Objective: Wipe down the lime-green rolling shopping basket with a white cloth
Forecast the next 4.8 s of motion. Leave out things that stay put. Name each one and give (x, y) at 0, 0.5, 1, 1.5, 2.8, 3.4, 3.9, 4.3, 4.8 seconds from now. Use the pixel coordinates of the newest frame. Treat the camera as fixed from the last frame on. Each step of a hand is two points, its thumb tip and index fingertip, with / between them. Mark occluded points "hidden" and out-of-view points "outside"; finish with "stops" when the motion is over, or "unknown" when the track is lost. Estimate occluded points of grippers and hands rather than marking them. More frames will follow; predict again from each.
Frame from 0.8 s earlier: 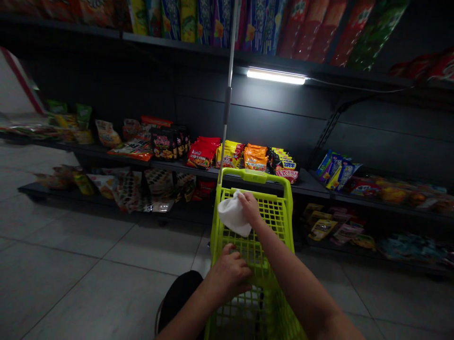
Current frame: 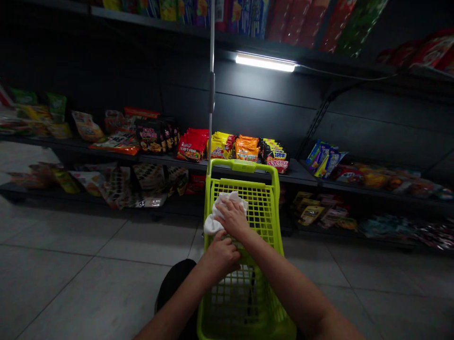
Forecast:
white cloth: (223, 213) (229, 219) (254, 219) (249, 221) (247, 242) (241, 239) (235, 243) (254, 244) (255, 251)
left hand: (240, 266)/(236, 261) (242, 270)/(237, 263) (241, 270)/(239, 261) (236, 261)/(241, 259) (230, 263)/(219, 224) (230, 263)/(217, 224) (226, 258)/(215, 224) (229, 262)/(215, 224) (230, 261)/(217, 223)
right hand: (214, 219)/(216, 207) (227, 221)/(225, 219) (243, 216)/(242, 211) (240, 220)/(238, 216) (236, 235)/(237, 235) (228, 230)/(229, 231) (222, 236)/(223, 235) (241, 235)/(240, 233) (247, 238)/(245, 238)

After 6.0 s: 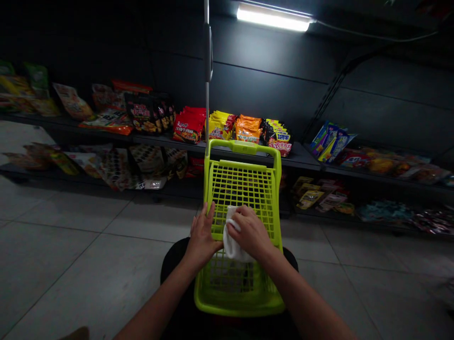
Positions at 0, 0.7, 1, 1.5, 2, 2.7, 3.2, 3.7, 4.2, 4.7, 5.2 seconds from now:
white cloth: (236, 235) (245, 230) (258, 236) (264, 236) (269, 238) (258, 241) (242, 242) (235, 242) (227, 238) (259, 217) (264, 199)
right hand: (228, 225)/(230, 227) (238, 220)/(239, 222) (245, 233)/(243, 225) (253, 229)/(252, 226) (262, 227)/(261, 230) (245, 241)/(246, 235) (238, 239)/(235, 230) (224, 239)/(224, 232) (225, 222)/(225, 226) (256, 196)/(252, 200) (257, 193)/(257, 186)

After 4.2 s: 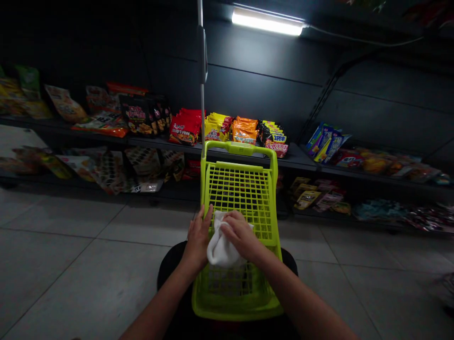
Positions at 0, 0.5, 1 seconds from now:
white cloth: (224, 241) (257, 219) (261, 200)
left hand: (216, 232)/(211, 206) (224, 241)/(213, 205) (223, 239)/(213, 205)
right hand: (222, 224)/(222, 229) (253, 197)/(250, 202) (254, 194)/(254, 187)

